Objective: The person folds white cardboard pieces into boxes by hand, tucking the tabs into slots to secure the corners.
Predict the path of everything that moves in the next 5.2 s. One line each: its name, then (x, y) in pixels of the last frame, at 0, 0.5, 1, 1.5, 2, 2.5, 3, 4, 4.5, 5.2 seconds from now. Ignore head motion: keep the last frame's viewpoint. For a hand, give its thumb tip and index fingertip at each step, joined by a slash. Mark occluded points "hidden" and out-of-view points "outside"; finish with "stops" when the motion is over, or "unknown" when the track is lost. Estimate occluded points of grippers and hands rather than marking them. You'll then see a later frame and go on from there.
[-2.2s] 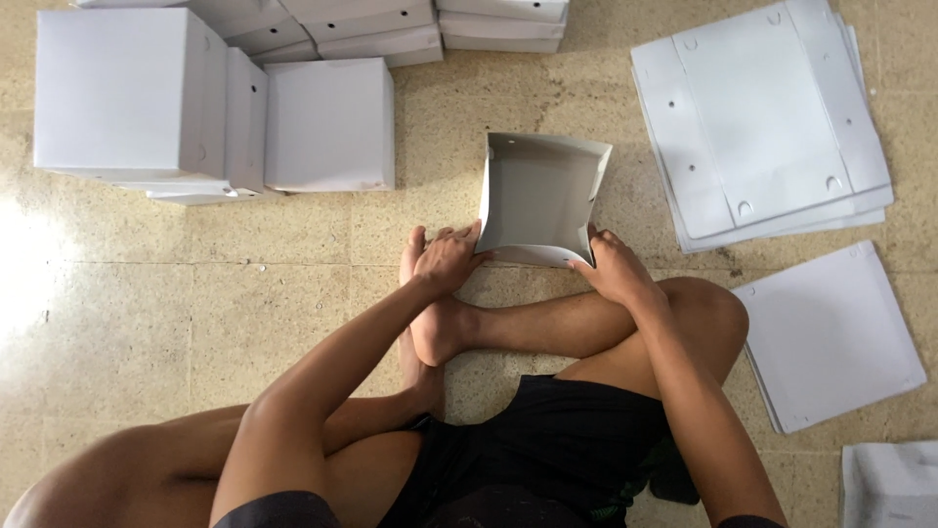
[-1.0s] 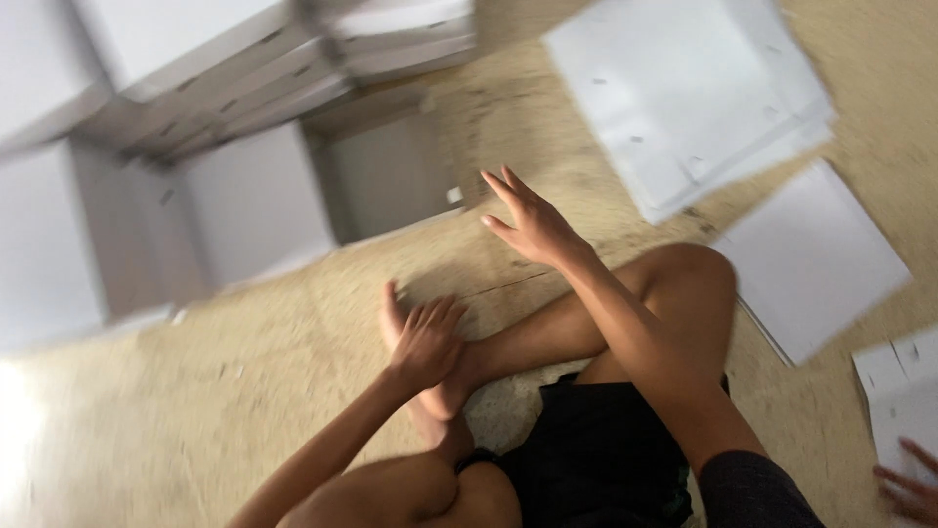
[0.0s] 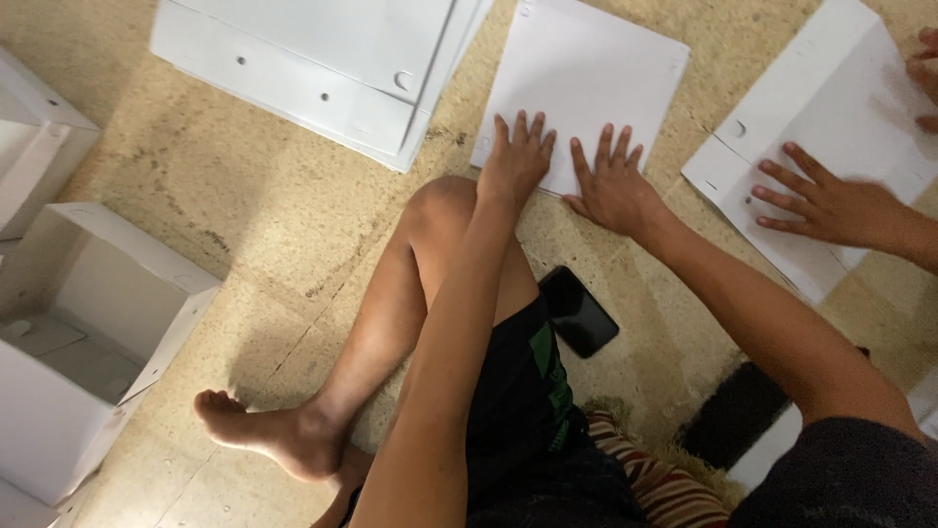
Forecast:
white cardboard lid sheet: (580, 100) (580, 79) (583, 87) (560, 89) outside (296, 178) (312, 203) (283, 180) (282, 195) (293, 193)
left hand: (510, 177)/(551, 131) (539, 175)/(544, 159) (545, 168)/(554, 170) (554, 173)/(572, 147) (495, 173)/(508, 146) (182, 421)/(180, 403) (208, 354)/(164, 318) (315, 317)/(294, 276) (362, 252)/(342, 223) (370, 220)/(367, 214)
right hand: (564, 196)/(575, 137) (589, 185)/(575, 150) (586, 177)/(584, 159) (635, 113)/(630, 94) outside/(772, 13) (338, 224)/(363, 196) (353, 218)/(360, 196) (335, 167)/(339, 148) (345, 188)/(345, 171) (357, 177)/(359, 165)

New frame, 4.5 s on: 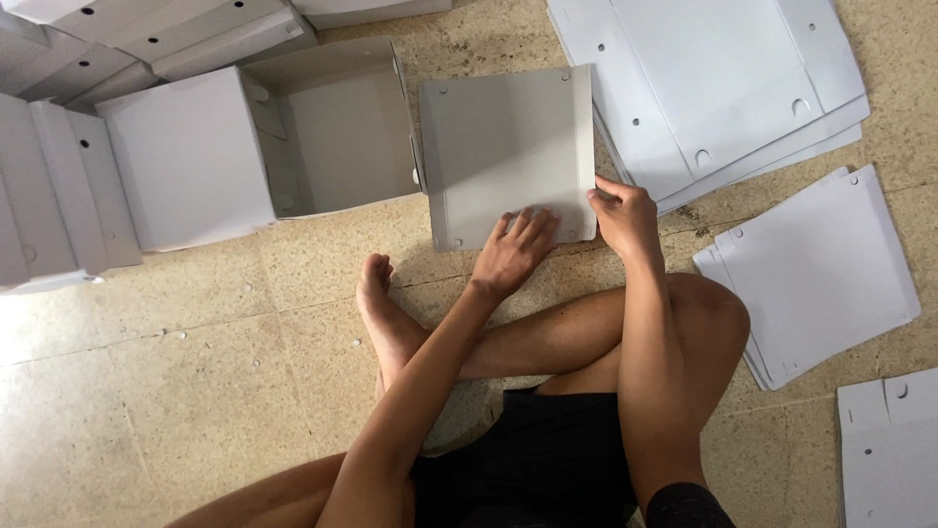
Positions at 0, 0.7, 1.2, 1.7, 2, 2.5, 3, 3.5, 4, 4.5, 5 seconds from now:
white cardboard lid sheet: (509, 157) (514, 163) (529, 180) (503, 200) (503, 200) (504, 200) (507, 197) stops
left hand: (547, 252)/(558, 219) (577, 234)/(579, 227) (614, 212)/(616, 204) (600, 179)/(592, 160) (587, 173)/(591, 167) (582, 179)/(586, 174) (582, 172)/(587, 168) (585, 173)/(589, 168) (583, 170)/(587, 167) (581, 165)/(587, 154) (574, 171)/(588, 145)
right hand: (589, 197)/(593, 183) (605, 196)/(608, 188) (637, 178)/(636, 164) (619, 187)/(603, 155) (604, 176)/(605, 167) (606, 176)/(597, 186) (601, 168)/(595, 179) (597, 167)/(595, 174) (598, 166)/(595, 172) (601, 163)/(599, 157) (590, 168)/(596, 154)

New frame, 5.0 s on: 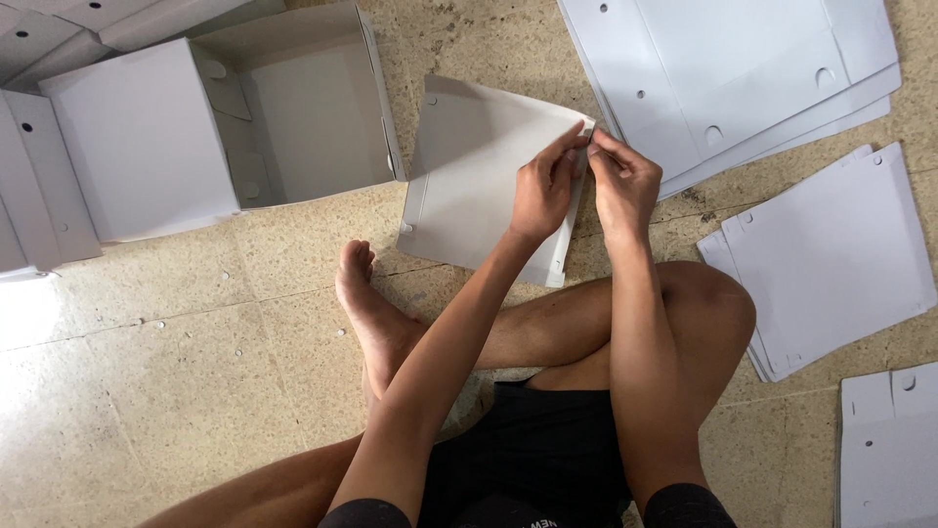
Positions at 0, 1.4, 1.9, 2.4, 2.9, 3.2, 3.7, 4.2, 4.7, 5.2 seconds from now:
white cardboard lid sheet: (495, 179) (517, 136) (513, 99) (521, 100) (509, 88) (505, 85) (498, 89) (533, 109) (519, 132) (514, 138)
left hand: (569, 155)/(585, 126) (549, 264)/(551, 228) (547, 215)/(541, 212) (546, 220)/(543, 216) (547, 194)/(541, 196) (557, 171)/(562, 168) (562, 156)/(560, 147) (447, 160)/(435, 129) (572, 244)/(576, 210) (568, 238)/(564, 218)
right hand: (587, 152)/(593, 136) (608, 150)/(625, 136) (557, 182)/(555, 180) (561, 186)/(564, 181) (559, 193)/(557, 173) (568, 177)/(567, 164) (571, 160)/(593, 130) (619, 163)/(612, 160) (589, 216)/(600, 194) (574, 232)/(587, 197)

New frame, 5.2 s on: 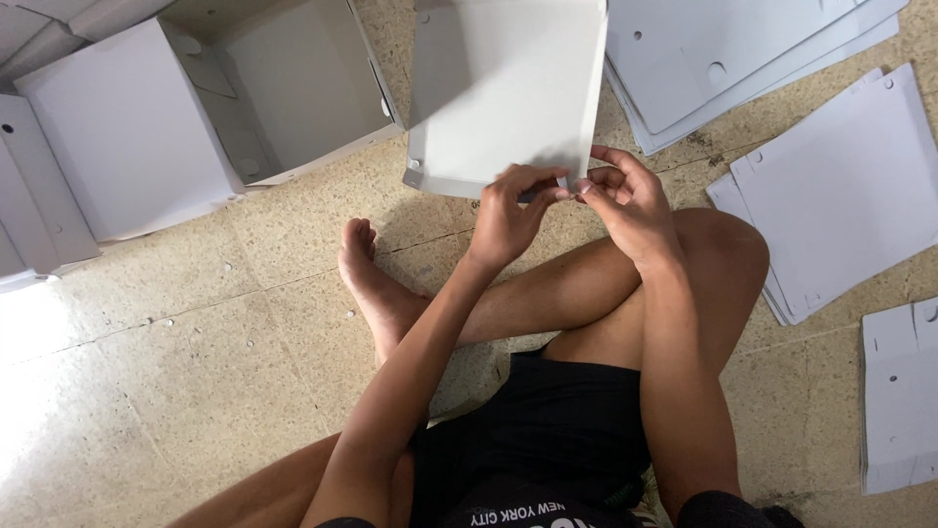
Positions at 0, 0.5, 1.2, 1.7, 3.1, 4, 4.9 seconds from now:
white cardboard lid sheet: (507, 91) (499, 88) (494, 94) (487, 96) (511, 94) (561, 93) (496, 130)
left hand: (572, 191)/(566, 171) (567, 170)/(566, 164) (568, 177)/(566, 165) (566, 169)/(570, 161) (525, 183)/(522, 144) (488, 185)/(504, 165) (525, 236)/(539, 210)
right hand: (578, 185)/(588, 147) (571, 175)/(590, 140) (571, 173)/(585, 151) (569, 165)/(588, 143) (605, 153)/(601, 156) (637, 115)/(644, 103) (563, 153)/(575, 114)

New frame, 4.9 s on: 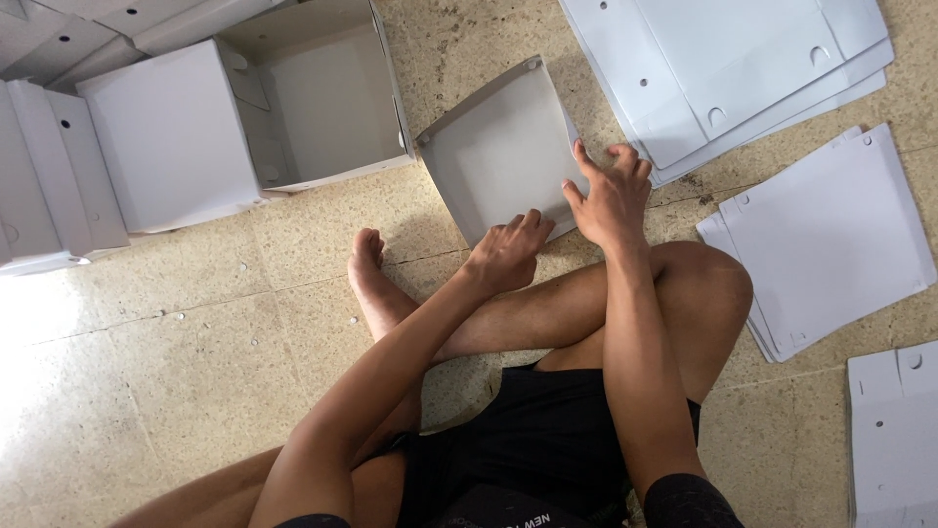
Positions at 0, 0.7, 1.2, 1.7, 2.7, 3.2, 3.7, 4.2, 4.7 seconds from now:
white cardboard lid sheet: (504, 158) (535, 158) (577, 146) (522, 184) (494, 211) (501, 198) (501, 197) (497, 196) (491, 198)
left hand: (525, 258)/(540, 235) (562, 149)/(605, 110) (630, 66)/(692, 52) (540, 87)/(593, 80) (559, 152)/(548, 137) (571, 145)/(572, 138) (570, 145)/(570, 141) (566, 138)/(564, 130) (568, 143)/(565, 132)
right hand: (565, 182)/(577, 149) (632, 161)/(636, 140) (669, 129)/(673, 122) (602, 143)/(613, 120) (577, 153)/(573, 150) (583, 135)/(582, 136) (579, 138)/(582, 138) (571, 137)/(573, 134) (576, 143)/(573, 136)

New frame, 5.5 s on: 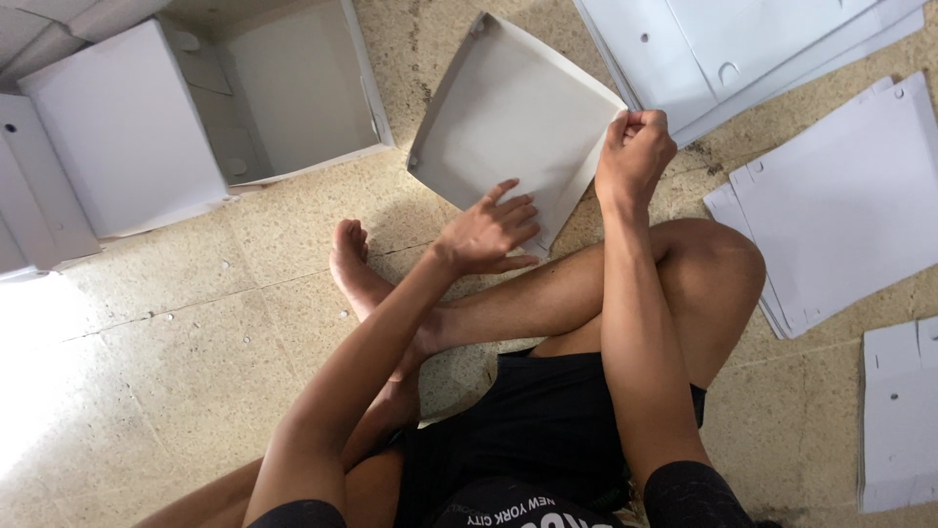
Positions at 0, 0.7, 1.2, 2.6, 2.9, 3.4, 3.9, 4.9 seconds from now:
white cardboard lid sheet: (517, 135) (496, 74) (523, 68) (477, 62) (479, 61) (473, 65) stops
left hand: (537, 257)/(537, 228) (527, 189)/(517, 191) (526, 193)/(523, 194) (548, 141)/(550, 140) (547, 155)/(549, 134) (546, 153)/(543, 131) (537, 144)/(541, 129) (533, 140)/(534, 122)
right hand: (625, 112)/(624, 120) (541, 145)/(547, 133) (558, 144)/(575, 135) (549, 149)/(546, 134) (554, 148)/(551, 134) (551, 144)/(556, 122) (546, 145)/(556, 114) (538, 146)/(553, 113)

